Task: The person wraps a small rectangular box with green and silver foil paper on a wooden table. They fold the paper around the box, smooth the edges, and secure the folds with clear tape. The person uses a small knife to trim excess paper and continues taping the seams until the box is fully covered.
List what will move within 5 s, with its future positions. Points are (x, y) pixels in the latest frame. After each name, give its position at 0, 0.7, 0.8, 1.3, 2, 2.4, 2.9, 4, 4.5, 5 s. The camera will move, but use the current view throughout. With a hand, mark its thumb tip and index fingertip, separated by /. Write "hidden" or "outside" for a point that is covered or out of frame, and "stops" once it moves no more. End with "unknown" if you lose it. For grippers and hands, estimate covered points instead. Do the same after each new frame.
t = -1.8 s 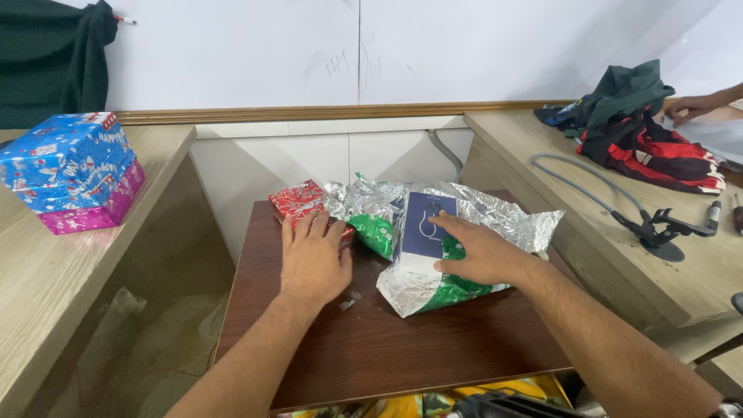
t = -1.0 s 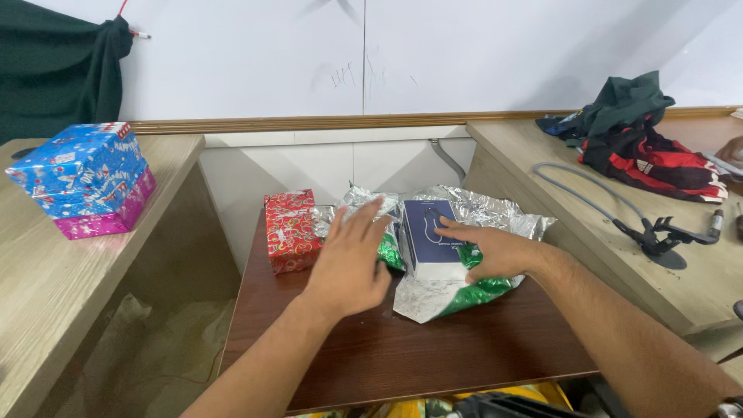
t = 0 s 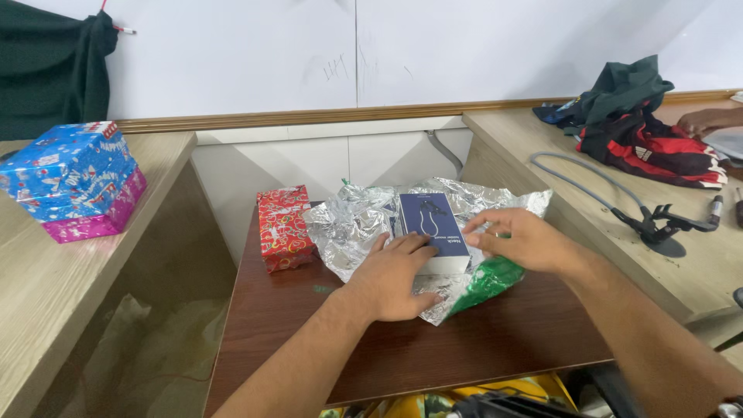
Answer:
green and silver foil paper: (427, 242) (440, 238) (440, 238) (434, 233) (439, 244) (441, 246) (454, 246) (425, 238) stops
left hand: (433, 301)/(432, 249) (422, 290)/(436, 237) (424, 287)/(442, 234) (474, 298)/(471, 264) (512, 327)/(515, 325) (498, 338)/(517, 335) (481, 270)/(478, 240) (385, 254)/(390, 242) (400, 265)/(390, 258) (390, 266)/(381, 255)
right hand: (468, 242)/(462, 235) (512, 239)/(535, 214) (511, 241)/(524, 210) (518, 219)/(523, 209) (523, 214)/(529, 204) (523, 215)/(533, 199) (518, 233)/(534, 223) (458, 246)/(466, 214) (450, 262)/(441, 222) (419, 261)/(443, 218)

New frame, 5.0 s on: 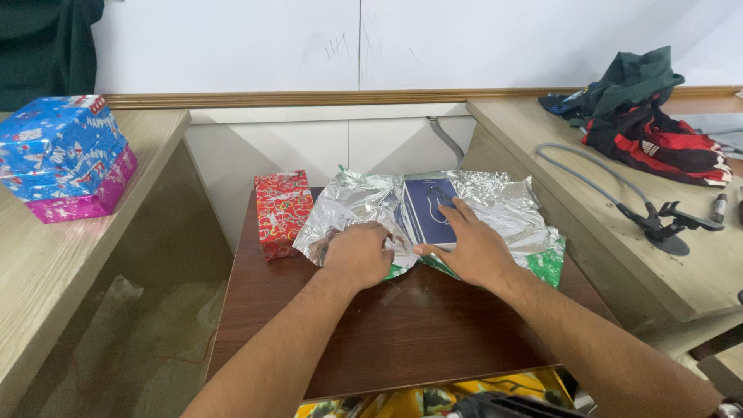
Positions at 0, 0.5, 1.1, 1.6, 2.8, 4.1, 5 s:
left hand: (389, 254)/(380, 243) (400, 274)/(385, 262) (398, 278)/(378, 262) (393, 254)/(385, 224) (335, 226)/(323, 182) (368, 200)/(338, 185) (417, 260)/(391, 225)
right hand: (419, 250)/(445, 207) (442, 243)/(460, 195) (445, 245)/(464, 197) (440, 254)/(449, 210) (439, 258)/(448, 215) (436, 251)/(445, 210) (445, 250)/(439, 218)

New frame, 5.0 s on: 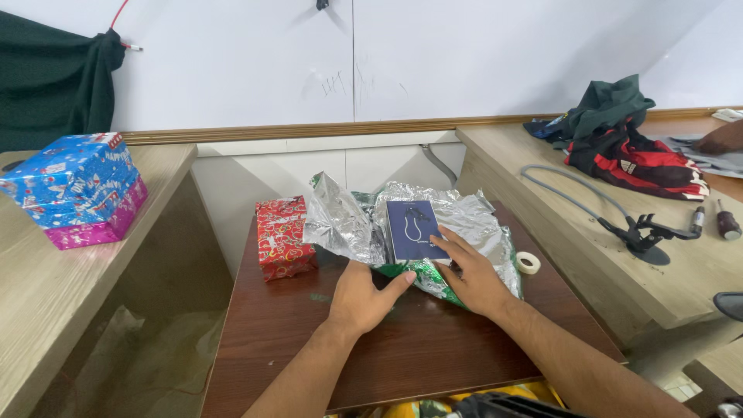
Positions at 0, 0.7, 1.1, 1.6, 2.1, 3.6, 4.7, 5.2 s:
small navy and white box: (416, 232) hidden hidden (415, 212) (416, 214) (414, 215) hidden hidden
green and silver foil paper: (418, 242) (445, 237) (449, 239) (454, 244) (453, 243) (442, 242) (445, 265) (440, 278)
left hand: (410, 278)/(385, 245) (470, 291)/(443, 226) (424, 245)/(412, 228) (456, 277)/(435, 241) (459, 302)/(433, 249) (439, 264)/(424, 238) (405, 274)/(404, 243) (401, 283)/(407, 249)
right hand: (438, 268)/(431, 237) (442, 278)/(437, 246) (436, 285)/(428, 273) (466, 255)/(467, 264) (465, 255)/(463, 223) (444, 230)/(438, 229) (452, 221)/(452, 219) (459, 212)/(463, 193)

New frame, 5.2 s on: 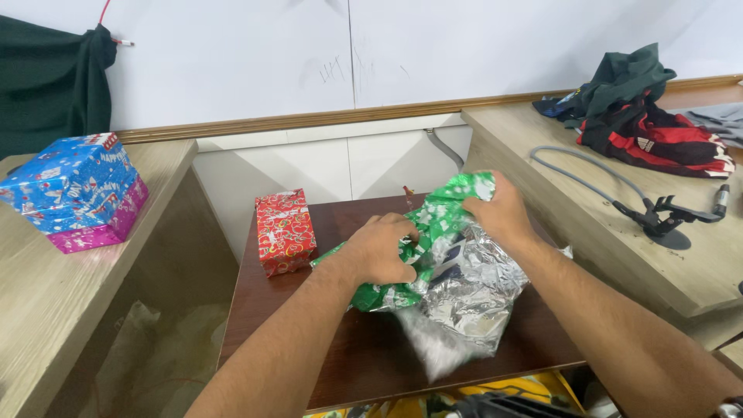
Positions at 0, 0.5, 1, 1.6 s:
green and silver foil paper: (449, 269) (442, 291) stops
right hand: (466, 201)/(471, 181) (487, 224)/(477, 223) (474, 202)/(479, 193) (481, 195)/(480, 200)

